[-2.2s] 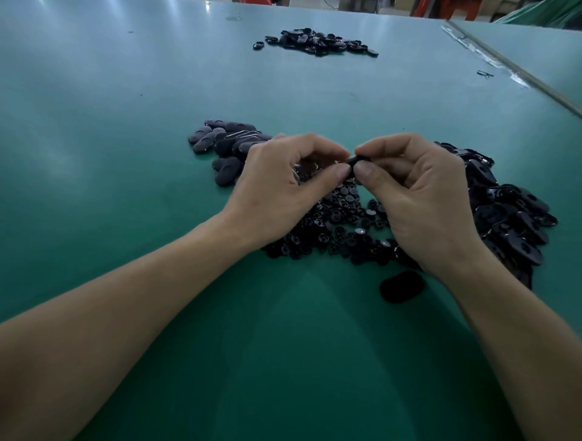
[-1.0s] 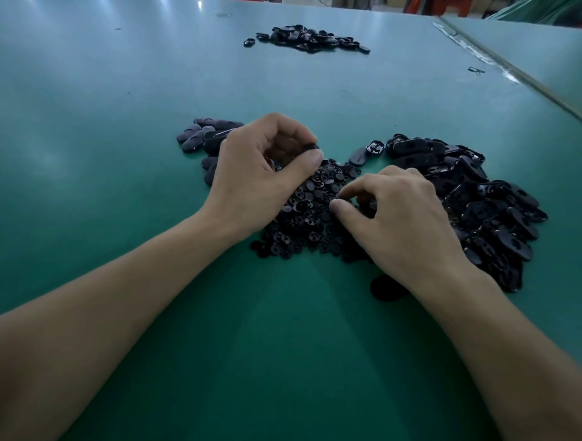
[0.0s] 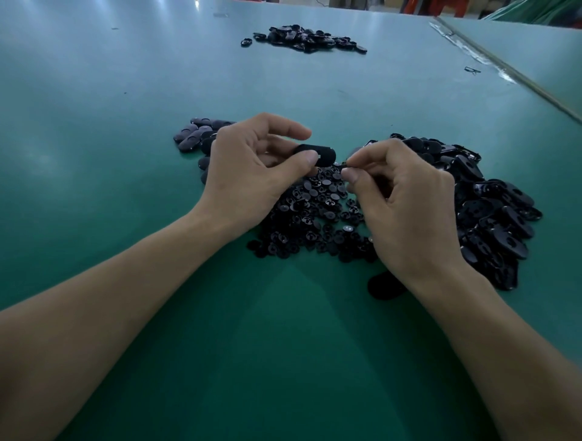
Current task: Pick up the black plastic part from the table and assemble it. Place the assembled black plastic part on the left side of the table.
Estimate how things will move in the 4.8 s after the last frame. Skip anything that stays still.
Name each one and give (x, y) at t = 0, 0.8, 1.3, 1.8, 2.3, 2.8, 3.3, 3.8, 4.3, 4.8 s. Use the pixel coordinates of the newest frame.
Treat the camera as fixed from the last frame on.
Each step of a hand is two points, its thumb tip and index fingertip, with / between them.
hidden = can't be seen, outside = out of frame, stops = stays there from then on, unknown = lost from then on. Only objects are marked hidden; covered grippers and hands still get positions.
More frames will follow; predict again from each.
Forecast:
black oval plastic part: (316, 155) (331, 165) (324, 167) (329, 168) (328, 172) (326, 173) (325, 168) (264, 133) (244, 150) hidden
black oval plastic part: hidden hidden hidden hidden hidden hidden (394, 186) (382, 190) (380, 189) (381, 181)
left hand: (316, 154)/(310, 134) (326, 170)/(332, 152) (328, 174)/(333, 156) (327, 177)/(332, 146) (329, 183)/(332, 159) (330, 182)/(332, 164) (325, 168)/(326, 157) (268, 126)/(268, 116) (254, 146)/(255, 125) (281, 132)/(285, 127)
right hand: (351, 165)/(347, 165) (342, 168)/(342, 162) (337, 173)/(329, 161) (341, 174)/(337, 158) (335, 180)/(334, 174) (337, 179)/(334, 170) (379, 176)/(385, 161) (393, 183)/(392, 179) (368, 187)/(386, 165) (372, 176)/(369, 169)

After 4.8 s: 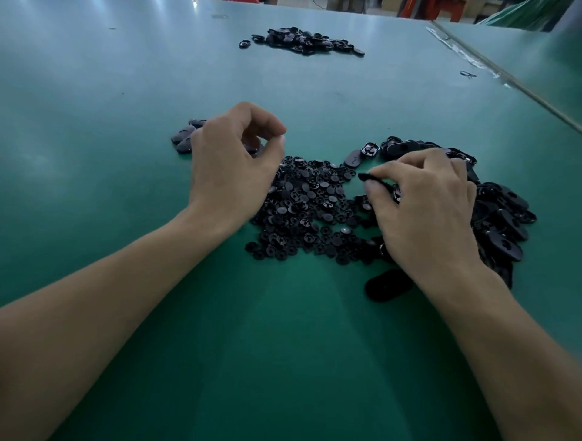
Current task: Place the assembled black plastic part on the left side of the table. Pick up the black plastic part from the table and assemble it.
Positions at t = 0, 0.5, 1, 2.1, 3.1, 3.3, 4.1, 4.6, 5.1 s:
black oval plastic part: (378, 183) (343, 166) (348, 162) (309, 154) (329, 170) (329, 172) (326, 172) (326, 171) (331, 173)
left hand: (280, 134)/(284, 129) (330, 171)/(332, 155) (334, 176)/(333, 161) (320, 161)/(311, 149) (318, 177)/(320, 167) (323, 178)/(322, 168) (327, 183)/(327, 162) (327, 174)/(329, 152) (331, 180)/(330, 161)
right hand: (370, 178)/(367, 171) (338, 173)/(337, 142) (355, 158)/(360, 149) (318, 207)/(326, 208) (337, 179)/(333, 172) (339, 174)/(340, 169) (336, 178)/(343, 178) (339, 178)/(340, 164) (342, 182)/(341, 170)

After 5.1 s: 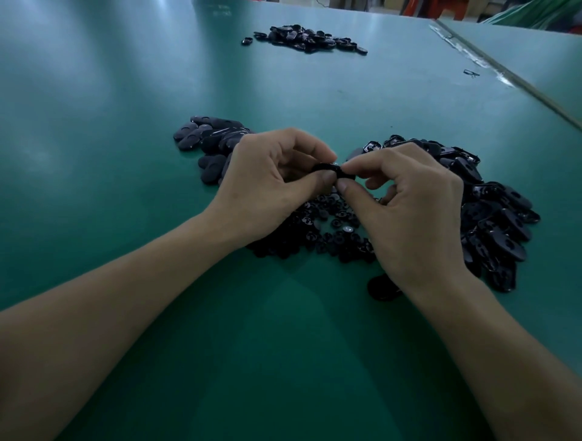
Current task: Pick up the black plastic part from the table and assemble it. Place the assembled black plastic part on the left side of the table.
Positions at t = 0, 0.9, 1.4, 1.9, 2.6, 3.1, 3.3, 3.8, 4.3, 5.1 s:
black oval plastic part: (333, 171) (331, 169) (330, 172) (328, 173) (256, 127) (241, 139) hidden hidden hidden hidden
black oval plastic part: (372, 146) (372, 146) (372, 146) (372, 146) (374, 141) (376, 137) (363, 147) (343, 160) (338, 158) (311, 159)
left hand: (333, 178)/(332, 159) (326, 181)/(331, 154) (333, 184)/(331, 161) (330, 182)/(329, 164) (255, 117)/(253, 112) (246, 134)/(241, 125) (258, 118)/(255, 116) (325, 151)/(331, 144) (328, 158)/(325, 159) (315, 144)/(315, 133)
right hand: (344, 180)/(343, 168) (338, 178)/(337, 159) (338, 181)/(337, 174) (341, 180)/(336, 171) (384, 165)/(352, 140) (404, 130)/(374, 126) (373, 145)/(372, 124) (353, 158)/(347, 144) (351, 153)/(350, 141) (332, 195)/(333, 194)

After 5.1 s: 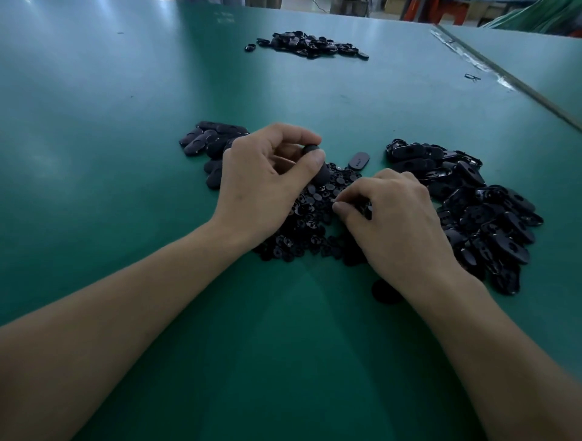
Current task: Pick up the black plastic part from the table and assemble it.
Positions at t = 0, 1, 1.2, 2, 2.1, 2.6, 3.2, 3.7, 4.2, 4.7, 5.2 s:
black oval plastic part: (316, 164) (331, 170) (335, 169) (339, 166) (338, 168) (338, 172) (329, 168) (335, 168) (335, 171) (332, 175) (279, 132)
left hand: (319, 149)/(319, 139) (321, 159)/(326, 151) (322, 158)/(328, 151) (321, 164)/(330, 149) (327, 166)/(335, 151) (335, 180)/(344, 160) (336, 175)/(338, 160) (334, 173)/(341, 155) (336, 179)/(336, 155) (335, 182)/(336, 163) (280, 134)/(280, 118)
right hand: (336, 199)/(337, 198) (348, 168)/(346, 164) (351, 167)/(347, 156) (354, 167)/(354, 150) (351, 170)/(351, 160) (348, 174)/(361, 178) (344, 178)/(335, 166) (346, 174)/(340, 155) (343, 177)/(344, 169) (341, 183)/(342, 175) (423, 176)/(416, 153)

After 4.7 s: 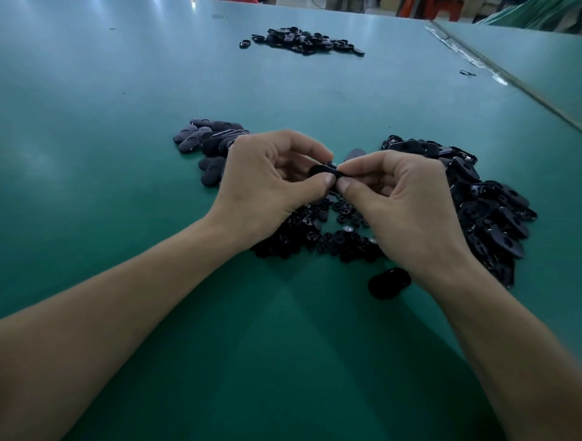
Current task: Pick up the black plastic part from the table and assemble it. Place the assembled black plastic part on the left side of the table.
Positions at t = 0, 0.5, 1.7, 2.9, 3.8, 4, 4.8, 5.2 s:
black oval plastic part: (328, 171) (275, 128) (213, 171) stops
black oval plastic part: hidden hidden (405, 152) (335, 162) (316, 155) (317, 151) (325, 157) (331, 159)
left hand: (331, 179)/(332, 159) (276, 131)/(276, 115) (305, 142)/(309, 132) (336, 174)/(335, 152) (318, 145)/(313, 130) (315, 145)/(304, 136) (312, 150)/(318, 139) (325, 166)/(331, 145)
right hand: (337, 179)/(338, 171) (419, 172)/(411, 150) (402, 160)/(400, 148) (358, 157)/(366, 139) (331, 193)/(329, 187) (330, 194)/(330, 195) (347, 158)/(338, 150) (344, 159)/(344, 152)

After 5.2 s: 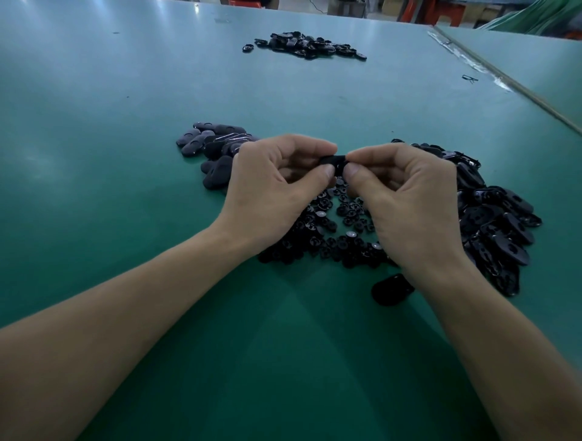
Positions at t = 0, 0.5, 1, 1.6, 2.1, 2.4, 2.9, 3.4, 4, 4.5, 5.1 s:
black oval plastic part: (334, 165) (334, 166) (318, 161) (334, 168) (333, 170) (332, 173) (296, 135) (243, 126) (230, 149) (217, 170) (217, 170)
black oval plastic part: hidden hidden hidden hidden hidden hidden hidden hidden (371, 175) (338, 171) (327, 162)
left hand: (328, 171)/(334, 150) (331, 177)/(339, 157) (328, 168)/(333, 149) (333, 177)/(333, 156) (333, 182)/(333, 162) (331, 182)/(329, 166) (294, 131)/(293, 118) (239, 127)/(239, 115) (287, 135)/(292, 126) (327, 167)/(333, 155) (342, 172)/(340, 149)
right hand: (347, 164)/(347, 158) (342, 172)/(344, 164) (337, 172)/(328, 153) (343, 173)/(345, 162) (343, 173)/(344, 167) (345, 177)/(341, 166) (426, 194)/(431, 183) (402, 176)/(403, 180) (381, 158)/(374, 164) (346, 171)/(341, 162) (350, 170)/(343, 143)

